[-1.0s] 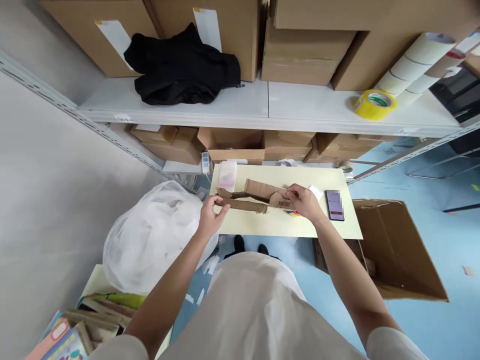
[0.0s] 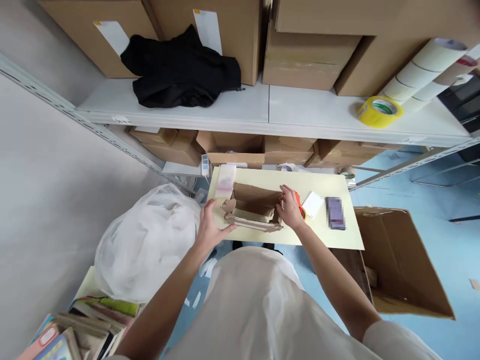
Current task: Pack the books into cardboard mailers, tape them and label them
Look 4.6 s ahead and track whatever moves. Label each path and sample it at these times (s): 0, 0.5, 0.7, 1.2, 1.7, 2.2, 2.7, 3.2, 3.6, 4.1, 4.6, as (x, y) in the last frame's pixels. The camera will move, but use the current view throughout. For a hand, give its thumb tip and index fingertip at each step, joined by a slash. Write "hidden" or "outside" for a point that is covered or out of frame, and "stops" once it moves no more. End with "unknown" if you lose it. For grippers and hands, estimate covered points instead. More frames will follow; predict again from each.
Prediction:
small cardboard box with white label: (253, 207) (256, 209) (254, 210) (252, 211) (254, 202) (260, 203) (258, 203) (259, 210) (257, 206) (258, 210) (262, 213)
left hand: (233, 223)/(220, 199) (231, 218)/(232, 206) (230, 218)/(233, 213) (230, 223)/(236, 216) (231, 210)/(236, 208) (237, 218)/(237, 221) (237, 214)/(227, 199) (237, 217)/(227, 198) (238, 208)/(233, 194) (241, 218)/(236, 201) (248, 220)/(241, 197)
right hand: (279, 205)/(279, 186) (283, 214)/(280, 205) (273, 225)/(274, 215) (277, 228)/(273, 224) (281, 213)/(275, 210) (284, 222)/(282, 218) (277, 216)/(291, 187) (278, 218)/(277, 202) (277, 210)/(276, 197) (278, 219)/(277, 206) (277, 216)/(280, 205)

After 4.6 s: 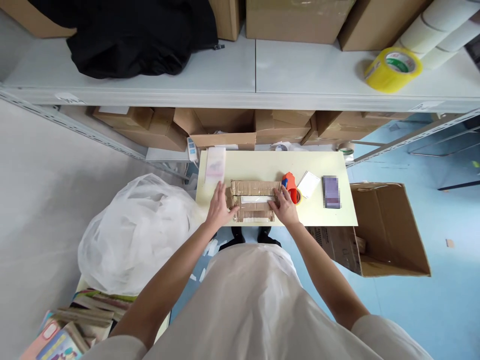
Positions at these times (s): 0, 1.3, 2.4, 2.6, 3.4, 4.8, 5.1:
small cardboard box with white label: (253, 201) (251, 210) (234, 212) (234, 212) (234, 212) (253, 199) (254, 196)
orange and blue tape dispenser: (290, 187) (266, 190) (261, 197) (263, 198) (257, 198) (297, 194) (291, 192)
left hand: (240, 208)/(231, 184) (247, 218)/(245, 192) (246, 192)/(244, 197) (239, 190)/(243, 194) (218, 196)/(218, 199) (235, 213)/(238, 185) (250, 220)/(247, 185)
right hand: (271, 201)/(274, 189) (279, 180)/(289, 191) (272, 185)/(283, 196) (275, 185)/(284, 197) (268, 187)/(278, 198) (302, 188)/(311, 197) (296, 187)/(303, 196)

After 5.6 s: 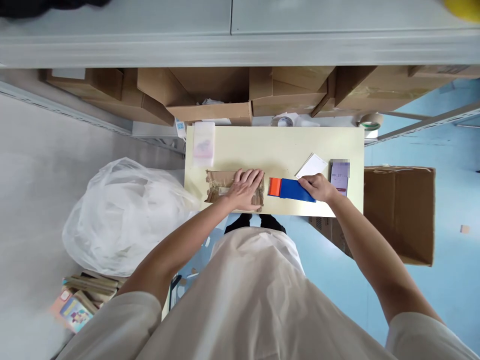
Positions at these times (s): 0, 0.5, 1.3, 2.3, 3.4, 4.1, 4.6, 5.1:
small cardboard box with white label: (231, 189) (233, 191) (230, 196) (232, 196) (236, 187) (232, 194) (236, 198) (243, 177)
left hand: (261, 206)/(265, 173) (261, 206)/(270, 192) (218, 192)/(200, 170) (211, 174)/(225, 172) (210, 177)/(210, 171) (224, 194)/(217, 187) (228, 211)/(214, 180) (236, 194)/(217, 167)
right hand: (298, 180)/(309, 191) (281, 186)/(293, 187) (286, 203)/(288, 196) (266, 175)/(268, 173) (259, 189)/(276, 167) (248, 202)/(247, 189) (257, 215)/(278, 180) (263, 196)/(280, 167)

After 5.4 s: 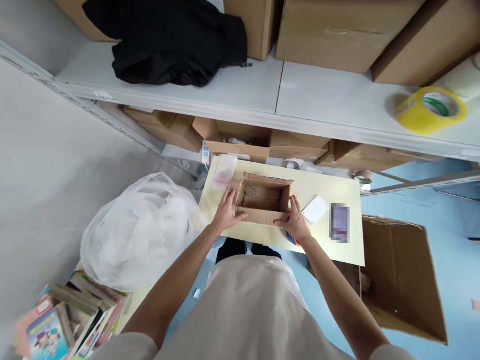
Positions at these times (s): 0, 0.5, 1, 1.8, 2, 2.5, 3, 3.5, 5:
small cardboard box with white label: (263, 199) (262, 199) (260, 199) (254, 209) (254, 207) (256, 202) (254, 198) (254, 201) (261, 204)
orange and blue tape dispenser: (291, 232) (291, 232) (291, 232) (291, 232) (291, 232) (291, 232) (291, 232) (291, 232) (295, 222)
pale pink wrapped packet: (225, 171) (225, 172) (222, 172) (259, 196) (257, 200) (251, 204) (251, 204) hidden hidden
left hand: (247, 215)/(236, 189) (220, 179)/(211, 175) (217, 180)/(217, 175) (243, 192)/(252, 187) (241, 192)/(249, 191) (228, 215)/(218, 189) (234, 215)/(238, 196) (235, 206)/(229, 189) (246, 210)/(253, 198)
right hand: (276, 220)/(292, 196) (279, 218)/(291, 195) (277, 219)/(289, 196) (271, 220)/(280, 196) (272, 220)/(280, 195) (288, 209)/(302, 193) (274, 219)/(274, 200) (274, 204)/(287, 184) (290, 231)/(293, 230)

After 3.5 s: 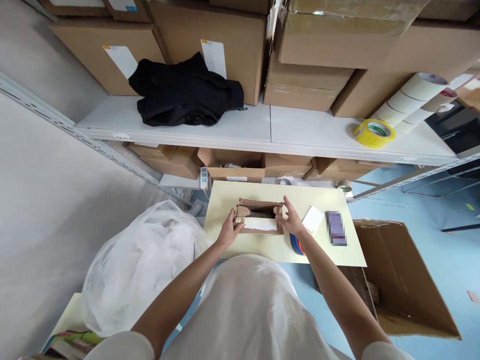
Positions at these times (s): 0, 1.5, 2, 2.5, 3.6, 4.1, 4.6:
orange and blue tape dispenser: (297, 242) (298, 233) (307, 217) (277, 216) (283, 219) stops
left hand: (242, 224)/(234, 209) (254, 226)/(258, 214) (254, 227)/(260, 216) (254, 225)/(258, 215) (227, 219)/(228, 224) (241, 227)/(237, 218) (255, 241)/(260, 206)
right hand: (278, 217)/(286, 197) (295, 242)/(298, 241) (310, 224)/(309, 230) (282, 207)/(293, 217) (286, 212)/(297, 221) (285, 214)/(293, 223) (284, 212)/(293, 223)

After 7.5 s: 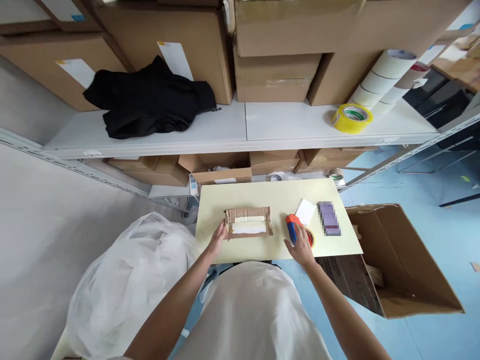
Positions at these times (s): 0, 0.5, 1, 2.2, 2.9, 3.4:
small cardboard box with white label: (248, 224) (246, 230) (246, 223) (256, 210) (264, 194) (264, 194)
orange and blue tape dispenser: (297, 230) (297, 232) (297, 232) (293, 214) (299, 216) (288, 204)
right hand: (287, 239)/(294, 222) (265, 224)/(265, 219) (266, 221)/(266, 219) (294, 225)/(294, 229) (308, 224)/(304, 228) (294, 202)/(294, 215)

